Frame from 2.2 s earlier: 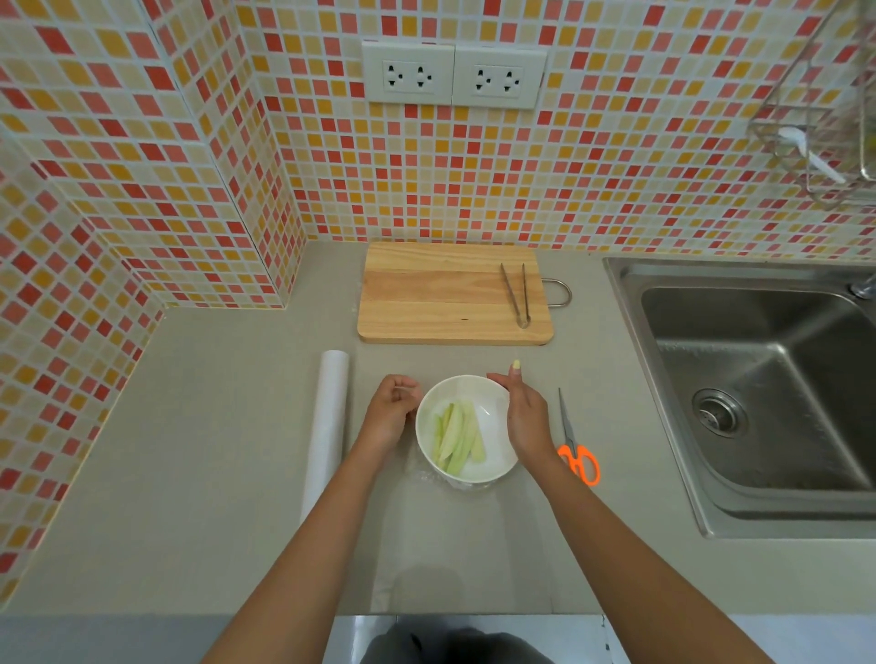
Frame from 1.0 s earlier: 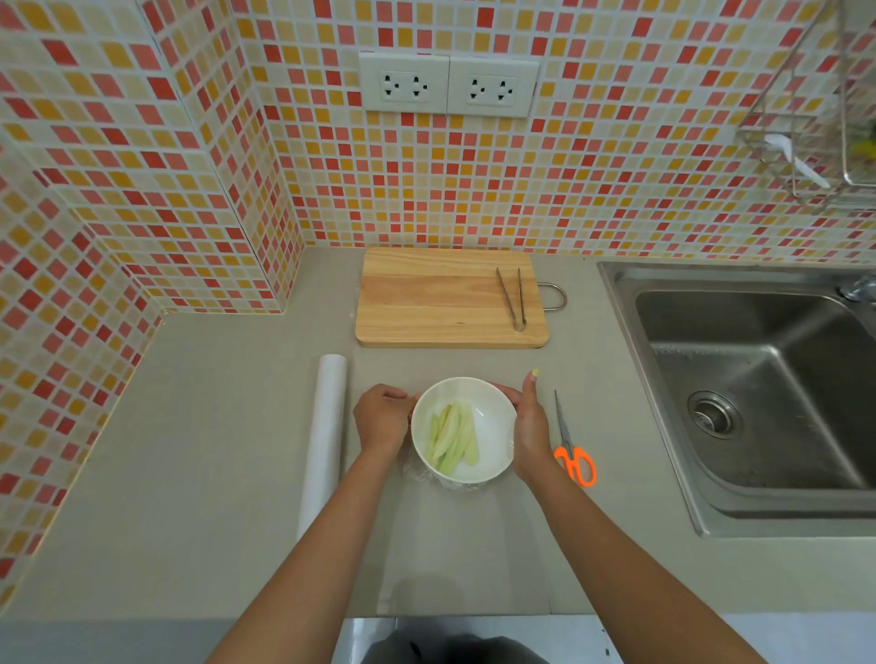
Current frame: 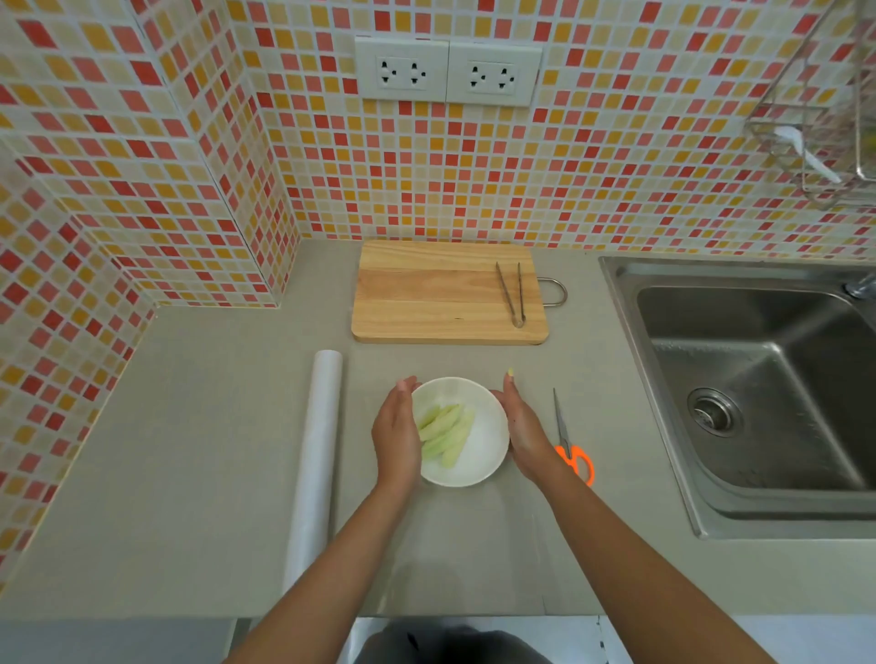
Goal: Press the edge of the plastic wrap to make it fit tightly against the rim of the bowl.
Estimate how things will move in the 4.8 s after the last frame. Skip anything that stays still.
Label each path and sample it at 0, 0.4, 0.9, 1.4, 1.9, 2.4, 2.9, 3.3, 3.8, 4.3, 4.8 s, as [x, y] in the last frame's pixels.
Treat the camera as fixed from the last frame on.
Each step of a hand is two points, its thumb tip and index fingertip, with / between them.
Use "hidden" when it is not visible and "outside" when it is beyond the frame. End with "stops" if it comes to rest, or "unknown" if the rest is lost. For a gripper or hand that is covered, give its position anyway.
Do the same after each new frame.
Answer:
plastic-wrapped white bowl of green slices: [457, 431] [453, 435] [454, 430] [457, 423] [456, 415] stops
left hand: [401, 384]/[420, 379] [408, 363]/[444, 388] [361, 383]/[392, 372] [398, 376]/[436, 390] [392, 363]/[418, 375] [405, 363]/[435, 384] [389, 381]/[414, 373] [391, 367]/[430, 368] [401, 423]/[399, 400] [385, 382]/[412, 375] [400, 361]/[433, 363]
right hand: [503, 372]/[462, 398] [487, 381]/[467, 415] [494, 364]/[469, 371] [501, 384]/[476, 400] [506, 375]/[488, 368] [494, 381]/[472, 388] [483, 375]/[462, 380] [504, 381]/[480, 398] [483, 357]/[462, 361] [508, 369]/[467, 387] [501, 382]/[480, 398]

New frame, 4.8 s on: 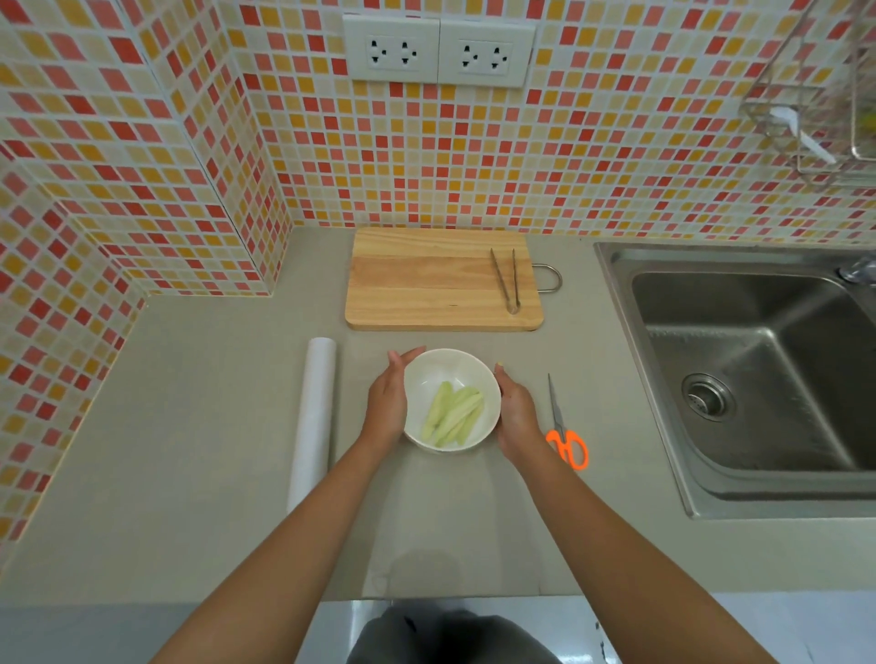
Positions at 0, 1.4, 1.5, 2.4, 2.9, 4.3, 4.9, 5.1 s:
left hand: [394, 347]/[427, 349] [399, 338]/[438, 352] [376, 344]/[407, 346] [408, 363]/[420, 348] [378, 349]/[419, 356] [373, 376]/[395, 357] [365, 349]/[408, 344] [372, 361]/[395, 347]
right hand: [496, 367]/[475, 384] [500, 357]/[467, 373] [497, 345]/[469, 350] [473, 335]/[446, 343] [475, 354]/[452, 356] [485, 344]/[455, 348] [502, 350]/[466, 355] [499, 343]/[472, 342]

